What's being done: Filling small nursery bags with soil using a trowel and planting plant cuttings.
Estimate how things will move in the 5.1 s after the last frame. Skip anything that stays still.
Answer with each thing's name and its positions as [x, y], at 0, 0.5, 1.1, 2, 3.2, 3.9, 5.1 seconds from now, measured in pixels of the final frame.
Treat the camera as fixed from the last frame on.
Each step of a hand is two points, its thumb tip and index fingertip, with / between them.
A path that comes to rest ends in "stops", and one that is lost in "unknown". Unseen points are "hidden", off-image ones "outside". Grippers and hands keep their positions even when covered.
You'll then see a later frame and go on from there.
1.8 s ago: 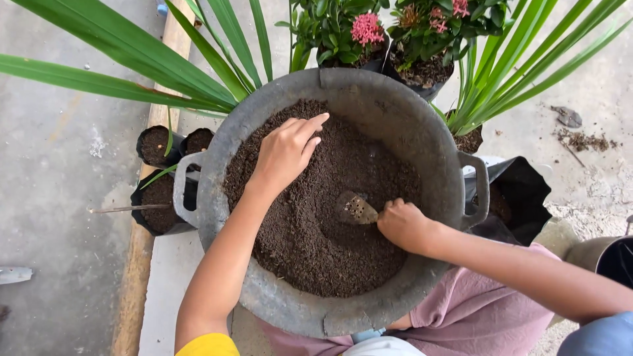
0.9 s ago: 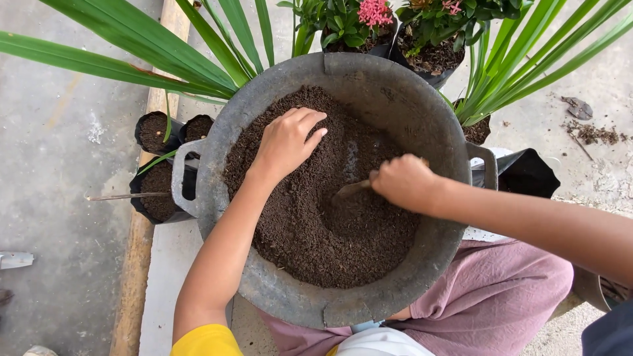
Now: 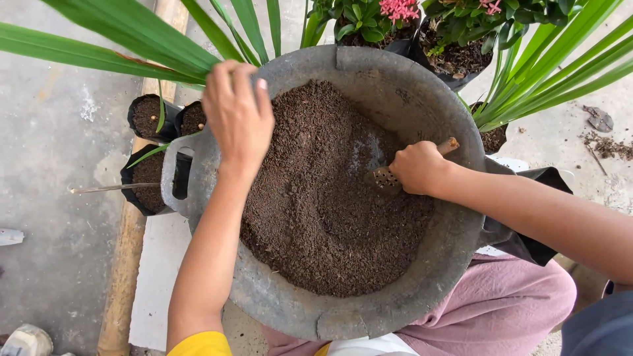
large gray soil tub with two handles: [338, 192] [332, 183] [330, 217] [358, 230] [358, 205] [346, 212] [351, 212]
perforated metal trowel with wooden handle: [392, 175] [392, 171] [412, 189] stops
left hand: [262, 80]/[256, 71] [247, 77]/[241, 78] [272, 87]/[271, 76] [208, 218]/[219, 240] [203, 226]/[217, 242] [195, 228]/[210, 240] [254, 188]/[242, 157]
right hand: [409, 173]/[414, 172] [409, 172]/[414, 173] [483, 234]/[521, 220] [517, 241]/[503, 233] [494, 173]/[503, 167] [472, 355]/[454, 336] unknown

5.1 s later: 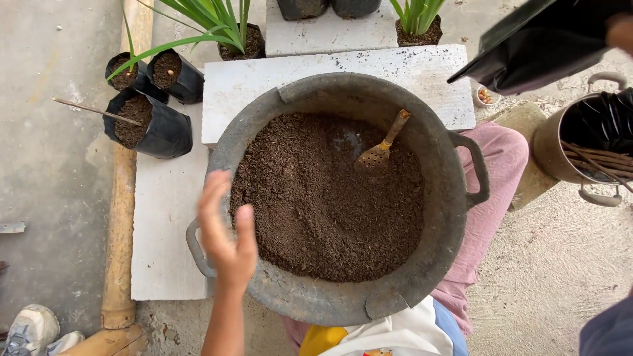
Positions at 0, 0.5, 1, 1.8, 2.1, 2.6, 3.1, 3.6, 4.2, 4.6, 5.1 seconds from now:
perforated metal trowel with wooden handle: [384, 146] [384, 146] [384, 146] [384, 146] [384, 146] [384, 146] [385, 154] [384, 166] [365, 201] [384, 179] [389, 185]
black plastic nursery bag: hidden [371, 209] [344, 207] [346, 200] [353, 196] [348, 203] [301, 198] [282, 196] [275, 191] [277, 196] [279, 196]
left hand: [243, 201]/[227, 176] [315, 152]/[360, 164] [310, 171]/[346, 184] [289, 172]/[338, 158] [292, 170]/[342, 160] [294, 169]/[343, 159] [254, 171]/[302, 143] [241, 166]/[288, 137] [236, 175]/[285, 145] stops

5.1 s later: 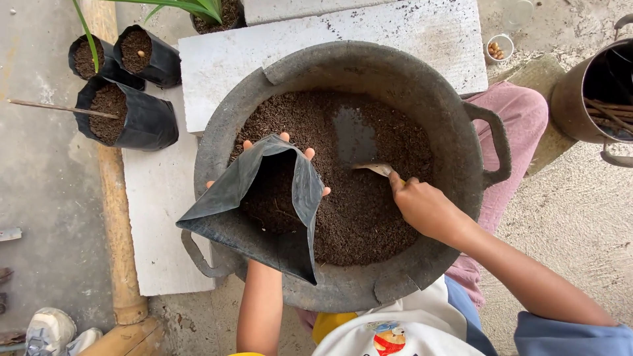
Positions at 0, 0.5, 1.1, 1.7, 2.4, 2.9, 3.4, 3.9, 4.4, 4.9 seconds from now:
perforated metal trowel with wooden handle: [387, 171] [386, 164] [378, 159] [377, 199] [434, 203] [417, 182] [349, 214] [351, 183] [463, 119] [384, 117]
black plastic nursery bag: [264, 205] [261, 202] [265, 204] [280, 197] [285, 194] [321, 201] [337, 209] [336, 206] [283, 188] [271, 197]
left hand: [220, 182]/[267, 144] [215, 184]/[260, 145] [213, 184]/[257, 143] [217, 183]/[255, 143] [226, 181]/[262, 151] [263, 176]/[307, 149] [277, 176]/[323, 153] [283, 171]/[329, 152] [253, 161]/[279, 139] [238, 170]/[258, 146]
right hand: [405, 193]/[395, 174] [412, 183]/[400, 163] [397, 153]/[407, 156] [393, 200]/[398, 198] [457, 213]/[458, 196] [449, 193]/[461, 175] [383, 207]/[399, 203] [410, 159]/[444, 208] [501, 138]/[502, 119] [402, 135]/[399, 115]

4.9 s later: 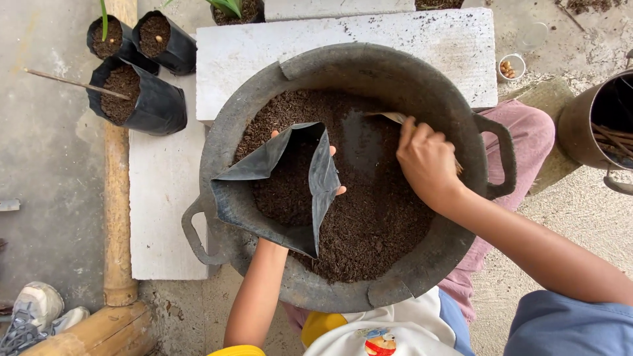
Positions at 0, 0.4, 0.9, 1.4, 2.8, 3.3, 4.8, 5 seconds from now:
perforated metal trowel with wooden handle: [401, 119] [385, 210] [382, 171] [378, 124] [397, 220] [399, 177] [366, 193] [374, 201]
black plastic nursery bag: [284, 186] [281, 189] [284, 192] [279, 192] [270, 192] stops
left hand: [254, 155]/[277, 133] [253, 160]/[275, 139] [259, 165]/[274, 151] [258, 169]/[273, 154] [258, 173]/[273, 159] [257, 173]/[273, 159] [258, 161]/[280, 139] [258, 160]/[278, 136]
right hand: [417, 138]/[416, 118] [409, 224]/[399, 207] [390, 194]/[392, 175] [388, 150]/[385, 124] [413, 256]/[407, 215] [407, 207]/[405, 182] [372, 214]/[372, 195] [388, 224]/[382, 203]

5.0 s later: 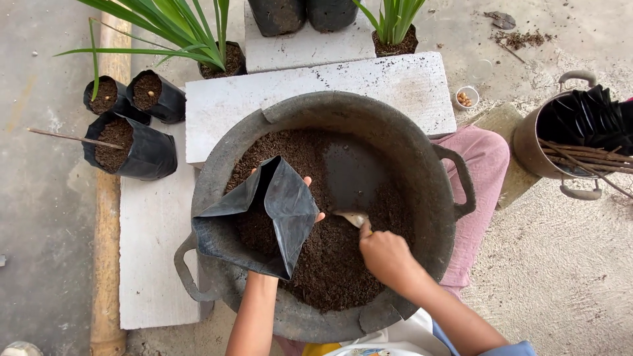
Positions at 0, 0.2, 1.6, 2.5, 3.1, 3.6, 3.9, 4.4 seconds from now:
large gray soil tub with two handles: [323, 217] [323, 217] [323, 217] [320, 206] [327, 211] [317, 210] [316, 210] [320, 200]
perforated metal trowel with wooden handle: [361, 222] [380, 203] [375, 104] [484, 183] [475, 159] [449, 151] [442, 152] [387, 169]
black plastic nursery bag: [260, 218] [263, 214] [357, 162] [354, 184] stops
left hand: [249, 189]/[266, 167] [253, 186]/[270, 163] [311, 140]/[345, 138] [177, 259]/[190, 265] [187, 251]/[204, 262] [180, 258]/[195, 270] [180, 257]/[195, 269] [325, 202]/[331, 189]
right hand: [376, 242]/[369, 223] [398, 232]/[387, 207] [386, 135]/[396, 128] [451, 200]/[463, 213] [451, 178]/[454, 188] [432, 172]/[437, 182] [429, 171]/[443, 184] [382, 189]/[375, 189]

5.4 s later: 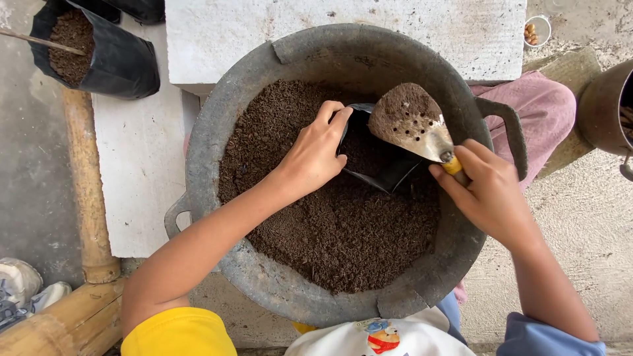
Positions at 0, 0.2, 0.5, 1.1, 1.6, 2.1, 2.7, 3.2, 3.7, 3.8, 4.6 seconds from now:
perforated metal trowel with wooden handle: [440, 151] [447, 165] [405, 148] [388, 139] [392, 131] [376, 141] [398, 149] [401, 164] [395, 152] [402, 154] [381, 135]
black plastic nursery bag: [377, 153] [378, 153] [381, 142] [374, 147] [375, 147] [376, 148] [379, 145] [380, 144] [389, 144] [390, 142] [375, 146]
left hand: [336, 154]/[347, 110] [333, 154]/[346, 109] [329, 149]/[350, 111] [328, 150]/[347, 111] [330, 151]/[346, 110] [330, 152]/[346, 110] [330, 151]/[347, 109] [329, 153]/[350, 112] [347, 181]/[354, 168] [344, 177]/[350, 171] [337, 115]/[349, 107]
right hand: [436, 170]/[448, 162] [460, 192]/[465, 160] [425, 165]/[412, 153] [418, 162]/[398, 144] [417, 156]/[400, 140] [401, 160]/[384, 142] [423, 172]/[409, 157] [426, 184]/[412, 169] [419, 171]/[410, 160] [419, 171]/[416, 163] [399, 156]/[392, 143]

